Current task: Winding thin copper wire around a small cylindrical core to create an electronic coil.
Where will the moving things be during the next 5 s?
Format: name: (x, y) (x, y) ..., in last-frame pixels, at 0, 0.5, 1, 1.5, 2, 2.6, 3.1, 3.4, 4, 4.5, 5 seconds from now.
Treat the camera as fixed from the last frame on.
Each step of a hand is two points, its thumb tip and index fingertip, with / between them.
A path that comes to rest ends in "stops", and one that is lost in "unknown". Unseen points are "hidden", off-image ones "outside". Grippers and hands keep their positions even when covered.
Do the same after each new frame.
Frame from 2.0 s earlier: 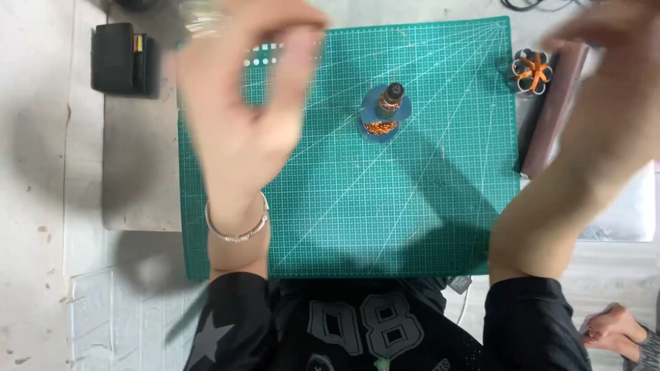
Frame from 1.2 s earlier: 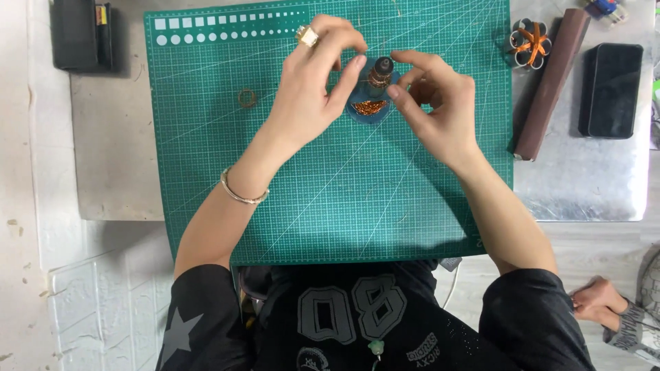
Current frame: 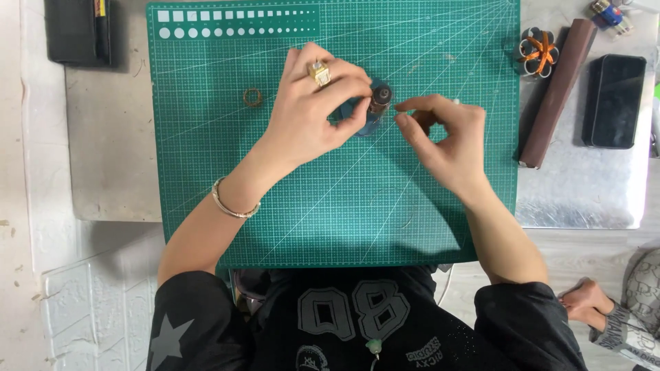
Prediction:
dark cylindrical mandrel on blue spool stand: (373, 109) (359, 115) (358, 116) (359, 116) (360, 115) (364, 118) (375, 114) (377, 113) (373, 109) (386, 102) (386, 102)
thin copper wire strand: (392, 110) (380, 103) (380, 99) (378, 93) (381, 88) (398, 85) (397, 125) (389, 107) (390, 103) (398, 89) (395, 91)
left hand: (371, 94)/(365, 97) (360, 111)/(358, 103) (356, 106)/(361, 98) (354, 109)/(354, 103) (359, 113)/(352, 98) (368, 114)/(368, 91) (370, 97)/(379, 77) (370, 104)/(352, 95) (376, 133)/(373, 78) (345, 105)/(370, 48) (387, 94)/(391, 96)
right hand: (402, 115)/(400, 115) (378, 103)/(381, 99) (377, 94)/(379, 98) (376, 90)/(379, 102) (381, 88)/(382, 97) (405, 117)/(402, 88) (415, 158)/(402, 134) (406, 119)/(408, 98) (391, 104)/(396, 97) (400, 89)/(403, 92) (397, 92)/(399, 93)

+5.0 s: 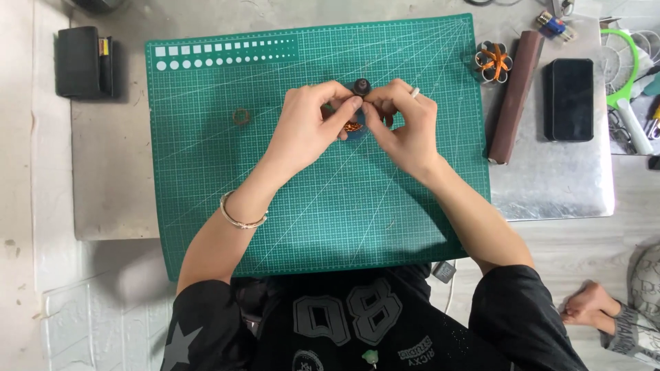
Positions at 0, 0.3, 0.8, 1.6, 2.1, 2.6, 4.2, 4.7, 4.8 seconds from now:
left hand: (355, 103)/(360, 104) (356, 101)/(360, 102) (361, 105)/(361, 102) (354, 106)/(356, 104) (337, 111)/(338, 113) (292, 126)/(293, 130) (190, 156)/(193, 164) stops
right hand: (367, 102)/(368, 102) (363, 107)/(362, 105) (367, 106)/(367, 109) (366, 105)/(367, 105) (381, 102)/(382, 108) (419, 108)/(419, 110) (624, 143)/(614, 144) unknown

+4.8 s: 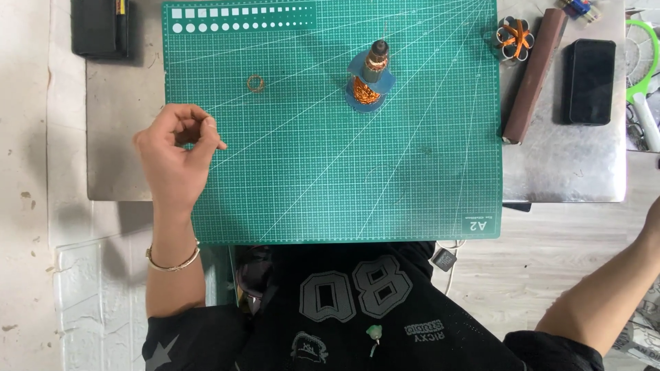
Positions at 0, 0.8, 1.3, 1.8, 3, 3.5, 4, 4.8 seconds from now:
thin copper wire strand: (377, 67) (383, 66) (381, 64) (378, 81) (385, 83) (388, 66) (382, 64) (381, 65)
left hand: (209, 119)/(209, 123) (372, 72)/(371, 65) (362, 73)/(365, 74) (372, 83)/(377, 81) (381, 75)/(378, 84) (379, 70)/(377, 76) (350, 62)/(347, 67) (234, 48)/(241, 55)

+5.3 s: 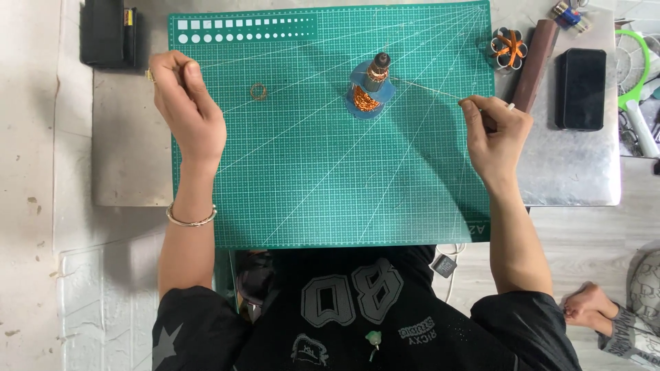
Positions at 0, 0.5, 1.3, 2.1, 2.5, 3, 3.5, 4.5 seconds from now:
left hand: (188, 67)/(196, 74) (211, 77)/(215, 83) (373, 84)/(367, 79) (361, 74)/(358, 77) (349, 63)/(346, 69) (407, 43)/(403, 54) (433, 35)/(443, 61) (541, 128)/(536, 163)
right hand: (467, 99)/(460, 105) (468, 101)/(465, 108) (389, 76)/(392, 70) (390, 84)/(390, 90) (393, 94)/(394, 101) (380, 121)/(382, 134) (371, 122)/(360, 129) (282, 102)/(267, 109)

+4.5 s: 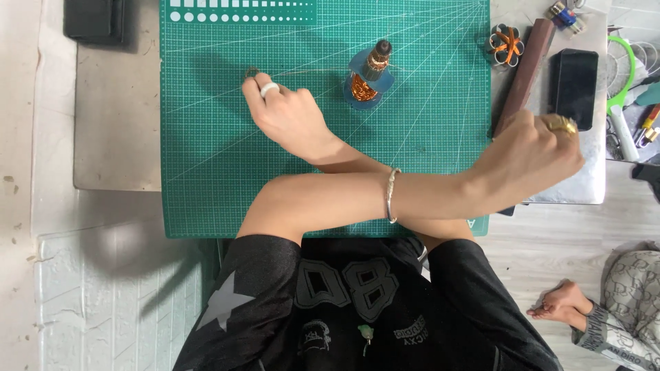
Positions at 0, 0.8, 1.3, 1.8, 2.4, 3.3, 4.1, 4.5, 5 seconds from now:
thin copper wire strand: (378, 65) (374, 111) (380, 88) (387, 63) (383, 64) (375, 59) (383, 58) stops
left hand: (538, 122)/(531, 157) (349, 12)/(351, 6) (398, 60)/(395, 61) (384, 55)/(374, 59) (375, 60)/(379, 60) (350, 58)/(353, 61) (381, 58)/(378, 59) (375, 57)/(374, 60) (374, 60)/(372, 60)
right hand: (279, 85)/(264, 91) (382, 112)/(372, 116) (372, 85)/(366, 96) (383, 72)/(381, 93) (384, 67)/(383, 70) (392, 64)/(391, 71) (386, 60)/(388, 60) (381, 62)/(385, 63) (388, 63)/(393, 67)

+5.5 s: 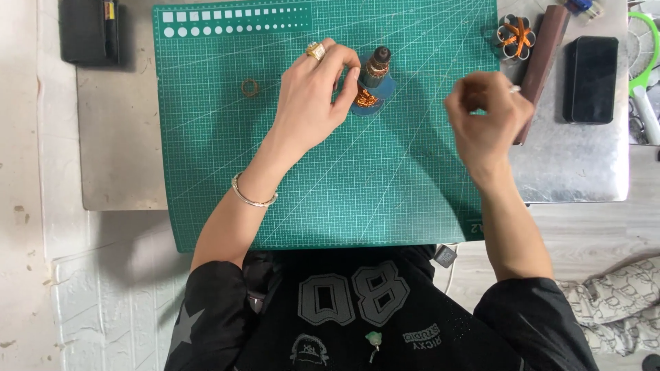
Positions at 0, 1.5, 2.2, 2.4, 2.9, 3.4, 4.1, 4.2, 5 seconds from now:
left hand: (355, 66)/(353, 71) (381, 72)/(376, 70) (372, 80)/(371, 77) (372, 81)/(370, 75) (374, 78)/(374, 71) (380, 73)/(382, 38) (376, 74)/(384, 36) (375, 74)/(383, 35) (369, 78)/(371, 73)
right hand: (459, 80)/(460, 86) (398, 56)/(397, 58) (407, 66)/(392, 56) (401, 73)/(397, 67) (381, 78)/(383, 75) (385, 79)/(384, 74) (384, 82)/(382, 74) (383, 82)/(381, 74) (384, 73)/(383, 75)

